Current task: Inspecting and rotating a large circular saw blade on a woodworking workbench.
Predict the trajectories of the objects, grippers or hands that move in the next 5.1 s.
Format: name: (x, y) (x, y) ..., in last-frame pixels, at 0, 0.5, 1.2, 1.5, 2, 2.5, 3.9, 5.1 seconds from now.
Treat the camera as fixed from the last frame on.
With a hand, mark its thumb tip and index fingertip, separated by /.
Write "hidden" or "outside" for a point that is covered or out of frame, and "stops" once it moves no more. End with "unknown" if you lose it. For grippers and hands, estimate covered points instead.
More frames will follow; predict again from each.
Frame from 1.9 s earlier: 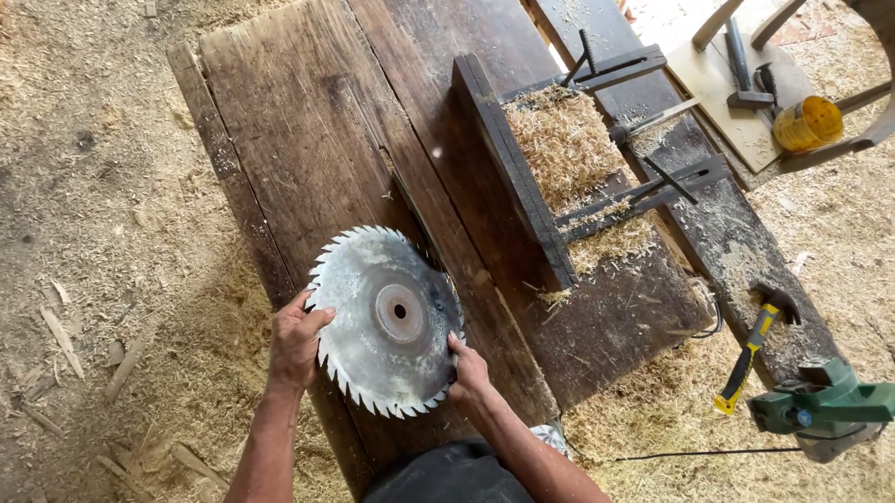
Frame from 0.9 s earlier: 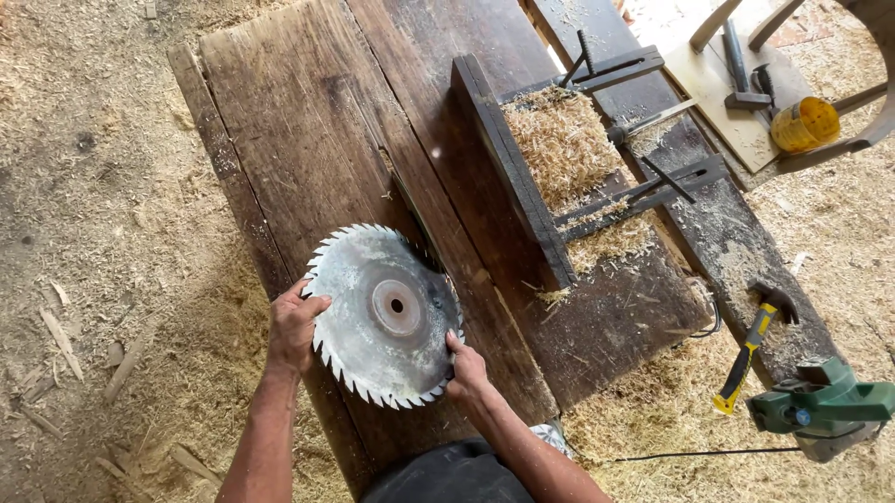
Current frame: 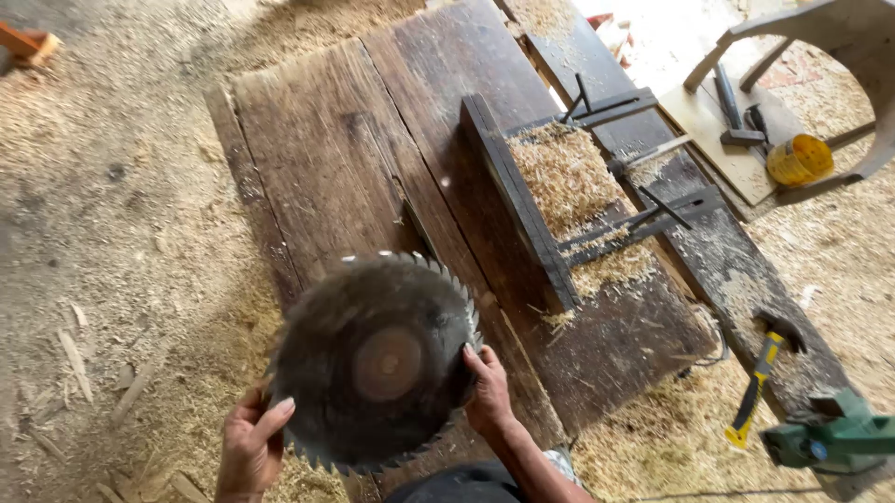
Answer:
large circular saw blade: (378, 362) (347, 364) (386, 350) (391, 343) (396, 340) (397, 338) (375, 347) (383, 353)
left hand: (289, 402)/(290, 375) (258, 405)/(266, 388) (329, 349)/(305, 329) (335, 338)/(314, 315) (342, 329)/(331, 303) (341, 326)/(320, 354) (297, 386)/(298, 363) (323, 359)/(303, 348)
right hand: (469, 348)/(463, 350) (451, 347)/(441, 331) (453, 354)/(453, 364) (454, 351)/(455, 364) (456, 351)/(454, 361) (457, 350)/(451, 357) (457, 336)/(458, 344) (448, 350)/(459, 359)

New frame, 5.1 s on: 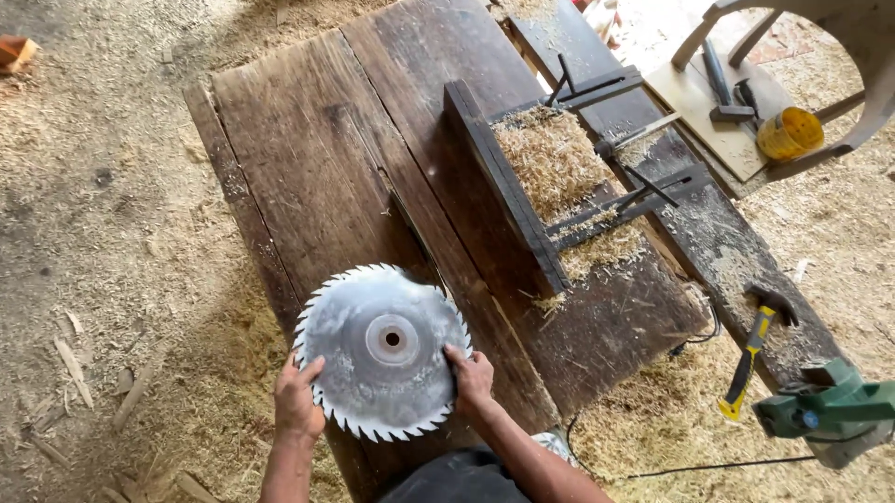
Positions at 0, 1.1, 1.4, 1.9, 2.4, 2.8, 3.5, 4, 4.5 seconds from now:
large circular saw blade: (383, 351) (383, 339) (388, 339) (385, 331) (390, 335) (393, 334) (366, 364) (349, 372) (371, 369)
left hand: (323, 359)/(303, 348) (332, 331)/(327, 296) (338, 342)/(322, 311) (334, 323)/(326, 292) (339, 333)/(322, 298) (341, 333)/(326, 297) (282, 407)/(274, 383) (259, 407)/(268, 397) (295, 375)/(303, 375)

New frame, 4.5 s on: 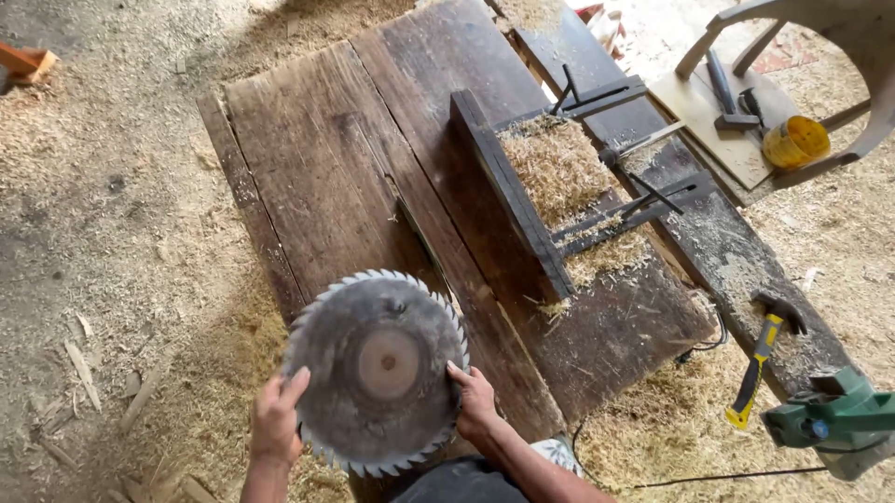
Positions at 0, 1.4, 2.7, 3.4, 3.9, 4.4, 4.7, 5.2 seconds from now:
large circular saw blade: (378, 370) (402, 335) (383, 361) (392, 338) (395, 337) stops
left hand: (304, 375)/(312, 375) (350, 290)/(354, 270) (317, 373)/(311, 335) (335, 332)/(330, 291) (342, 328)/(333, 285) (344, 335)/(335, 289) (344, 326)/(334, 283) (347, 324)/(339, 279)
right hand: (451, 363)/(454, 362) (454, 362)/(441, 369) (452, 352)/(453, 346) (453, 346)/(452, 351) stops

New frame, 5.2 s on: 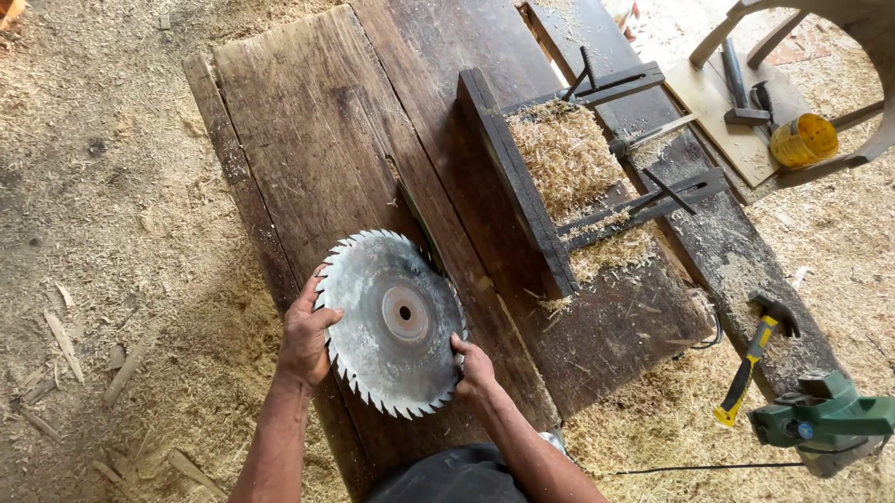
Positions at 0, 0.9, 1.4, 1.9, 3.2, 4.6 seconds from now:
large circular saw blade: (393, 321) (354, 359) (350, 356) (371, 335) (372, 345) (370, 331)
left hand: (339, 313)/(331, 264) (253, 400)/(251, 385) (264, 365)/(278, 350) (303, 290)/(315, 288) (297, 315)/(309, 308) (305, 305)/(299, 279)
right hand: (454, 333)/(448, 341) (453, 331)/(454, 315) (434, 344)/(436, 339) (437, 345)/(433, 349) (444, 346)/(438, 350) (436, 339)/(434, 342)

